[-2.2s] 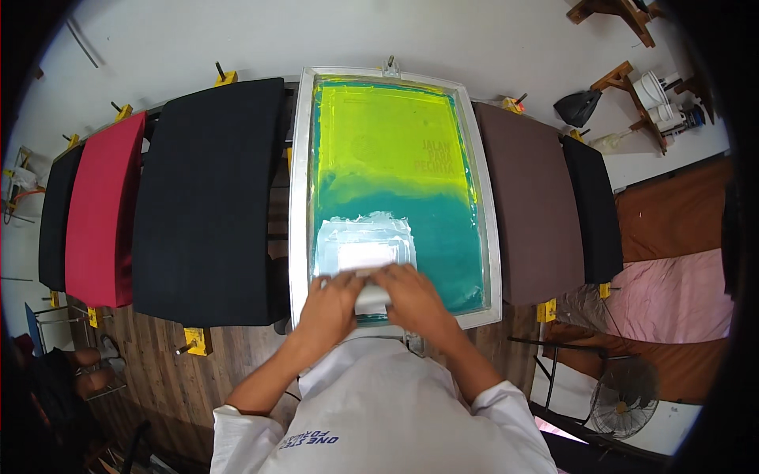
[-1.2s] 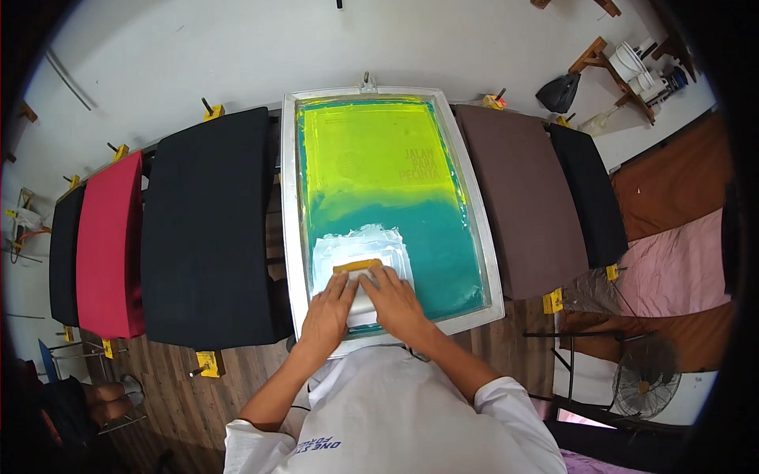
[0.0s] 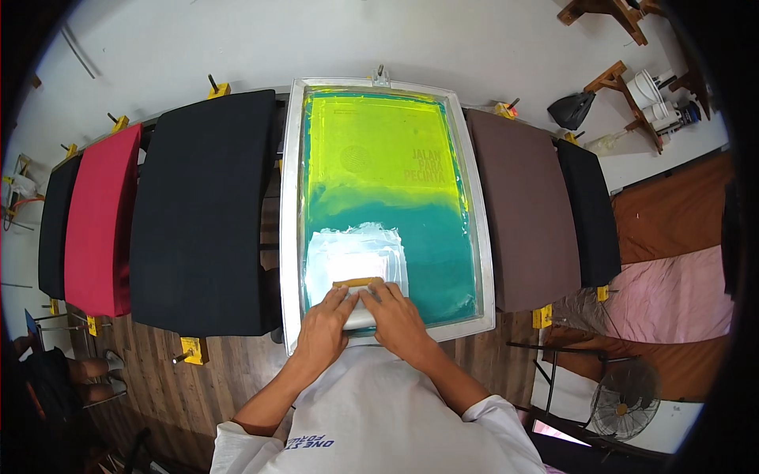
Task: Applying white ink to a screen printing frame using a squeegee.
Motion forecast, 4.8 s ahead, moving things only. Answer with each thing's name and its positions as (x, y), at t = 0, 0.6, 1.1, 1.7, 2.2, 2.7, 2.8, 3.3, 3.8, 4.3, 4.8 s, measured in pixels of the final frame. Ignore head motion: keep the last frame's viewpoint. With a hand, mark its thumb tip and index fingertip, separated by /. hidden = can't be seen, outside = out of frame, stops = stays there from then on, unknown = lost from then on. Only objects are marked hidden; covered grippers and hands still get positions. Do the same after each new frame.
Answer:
metal-handled squeegee with amber blade: (359, 305) (363, 314) (366, 327) (367, 334) (352, 259) (362, 323) (363, 335) (365, 314) (363, 263) (366, 310) (361, 289)
left hand: (336, 331)/(355, 293) (340, 341)/(357, 305) (345, 352)/(361, 316) (350, 358)/(362, 325) (332, 273)/(347, 249) (342, 346)/(355, 313) (341, 354)/(357, 323) (340, 333)/(357, 302) (335, 279)/(356, 252) (342, 332)/(358, 299) (335, 306)/(356, 273)
right hand: (383, 316)/(366, 290) (386, 331)/(367, 303) (389, 342)/(371, 317) (388, 352)/(372, 327) (375, 266)/(360, 252) (382, 333)/(370, 317) (386, 343)/(370, 323) (384, 328)/(369, 303) (385, 269)/(370, 252) (385, 323)/(373, 302) (381, 299)/(367, 278)

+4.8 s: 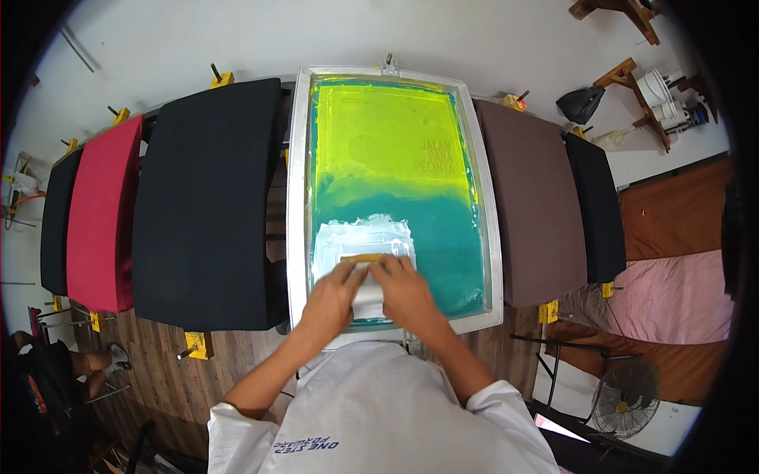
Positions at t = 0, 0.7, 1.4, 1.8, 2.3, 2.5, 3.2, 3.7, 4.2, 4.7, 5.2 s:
metal-handled squeegee with amber blade: (369, 283) (369, 275) (366, 262) (367, 290) (373, 324) (372, 325) (363, 325) (364, 326) (357, 321) (368, 321) (372, 320)
left hand: (342, 300)/(364, 267) (342, 296)/(362, 263) (343, 282)/(358, 256) (344, 311)/(358, 281) (352, 344)/(364, 317) (351, 347)/(365, 315) (347, 355)/(361, 318) (366, 367)/(351, 325) (349, 353)/(361, 324) (355, 350)/(370, 322) (348, 348)/(366, 319)
right hand: (389, 294)/(375, 272) (392, 290)/(375, 263) (390, 275)/(373, 254) (388, 305)/(374, 277) (392, 342)/(379, 310) (386, 346)/(377, 310) (378, 351)/(370, 313) (405, 358)/(399, 325) (414, 361)/(415, 349) (410, 343)/(407, 349) (419, 338)/(407, 345)

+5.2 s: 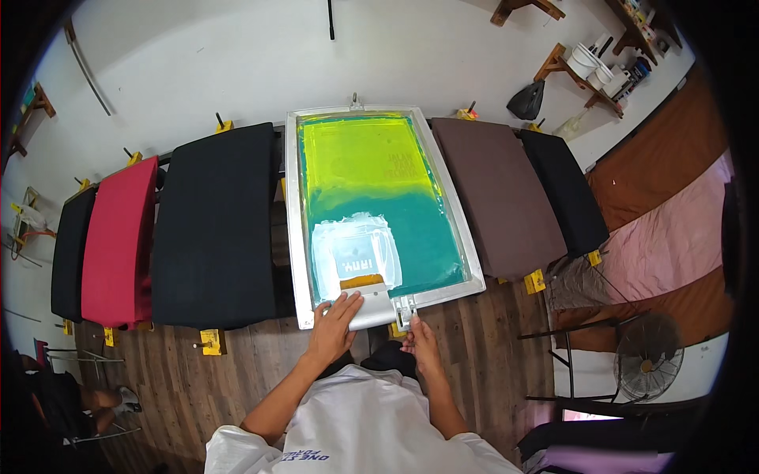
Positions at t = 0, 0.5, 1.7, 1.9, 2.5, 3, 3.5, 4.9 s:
metal-handled squeegee with amber blade: (368, 302) (371, 302) (369, 301) (368, 301) (368, 301) (369, 301) (371, 290) (376, 289)
left hand: (351, 333)/(362, 299) (352, 332)/(363, 299) (352, 332)/(363, 301) (351, 333)/(363, 301) (350, 334)/(362, 302) (351, 334)/(363, 302) (348, 305)/(356, 279) (359, 299)/(369, 288)
right hand: (414, 317)/(405, 328) (416, 314)/(411, 327) (415, 316)/(415, 329) (414, 317)/(414, 330) (413, 318)/(414, 333) (414, 318)/(412, 335) (396, 306)/(407, 289) (393, 290)/(386, 282)

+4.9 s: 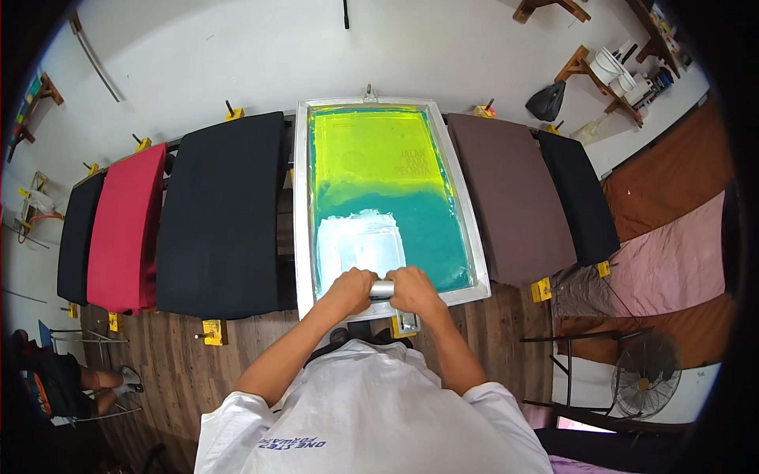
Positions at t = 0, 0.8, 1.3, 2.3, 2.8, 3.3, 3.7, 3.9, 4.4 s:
metal-handled squeegee with amber blade: (379, 288) (349, 279) (364, 243) (367, 263) (365, 290) (368, 279) (365, 233) (366, 266) (359, 231)
left hand: (361, 297)/(373, 286) (328, 288)/(344, 272) (352, 252)/(365, 239) (347, 266)/(365, 248) (347, 300)/(362, 279) (351, 285)/(361, 274) (351, 249)/(359, 237) (348, 273)/(360, 259) (344, 243)/(356, 231)
right hand: (397, 290)/(390, 282) (366, 281)/(359, 272) (380, 249)/(375, 239) (383, 269)/(372, 249) (383, 294)/(373, 280) (386, 289)/(375, 270) (383, 244)/(372, 234) (385, 275)/(373, 257) (378, 236)/(369, 227)

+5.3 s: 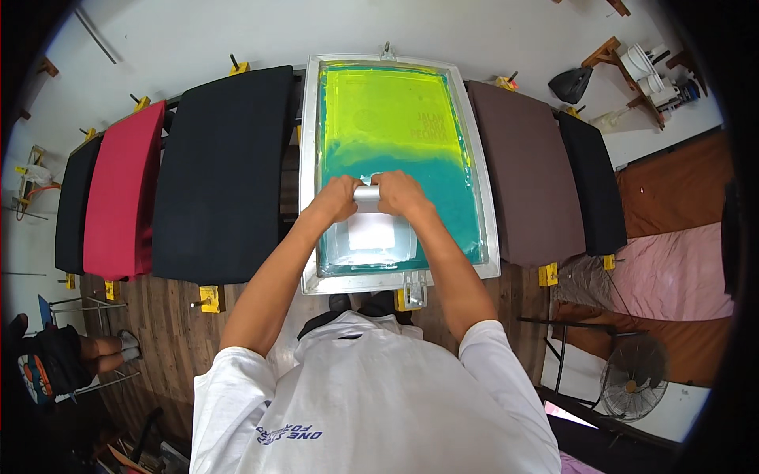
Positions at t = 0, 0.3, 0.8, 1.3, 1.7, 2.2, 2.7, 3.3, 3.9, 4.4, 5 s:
metal-handled squeegee with amber blade: (366, 193) (368, 222) (374, 253) (370, 264) (368, 211) (371, 242) (365, 207) (370, 244) (375, 269) (374, 275) (374, 275)
left hand: (347, 204)/(363, 190) (347, 231)/(365, 212) (352, 262)/(367, 249) (348, 281)/(365, 254) (348, 218)/(362, 205) (352, 246)/(365, 232) (348, 215)/(360, 204) (350, 248)/(364, 235) (362, 295)/(368, 262) (349, 272)/(330, 247) (291, 239)/(298, 254)
right hand: (383, 203)/(375, 192) (384, 228)/(377, 214) (393, 261)/(386, 251) (386, 273)/(379, 257) (387, 214)/(378, 204) (389, 246)/(380, 230) (385, 211)/(377, 204) (386, 248)/(380, 235) (392, 289)/(381, 260) (429, 272)/(431, 250) (490, 234)/(483, 246)

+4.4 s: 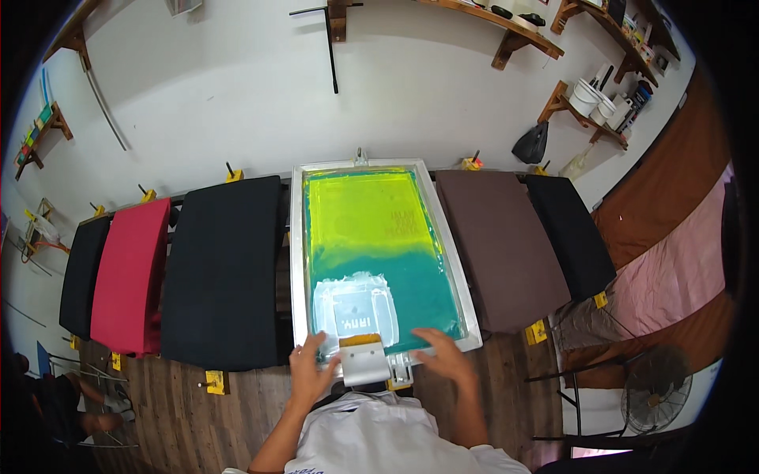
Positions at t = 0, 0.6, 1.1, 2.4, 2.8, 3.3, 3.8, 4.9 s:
metal-handled squeegee with amber blade: (364, 359) (364, 359) (362, 361) (365, 358) (293, 355) (180, 337) (165, 341) (186, 350)
aluminum screen printing frame with green and yellow mesh: (377, 257) (375, 255) (372, 255) (375, 255) (334, 249) (240, 249) (219, 256) (232, 264)
left hand: (340, 358)/(323, 337) (288, 331)/(296, 345) (288, 331)/(296, 339) (290, 326)/(297, 340) (232, 311)/(244, 327) (147, 293)/(162, 312) (141, 304)/(154, 324) (160, 317)/(171, 331)
right hand: (414, 352)/(414, 332) (472, 309)/(469, 320) (473, 307)/(469, 320) (498, 300)/(488, 322) (472, 312)/(462, 333) (353, 324)/(355, 338) (322, 320)/(326, 339) (331, 328)/(334, 345)

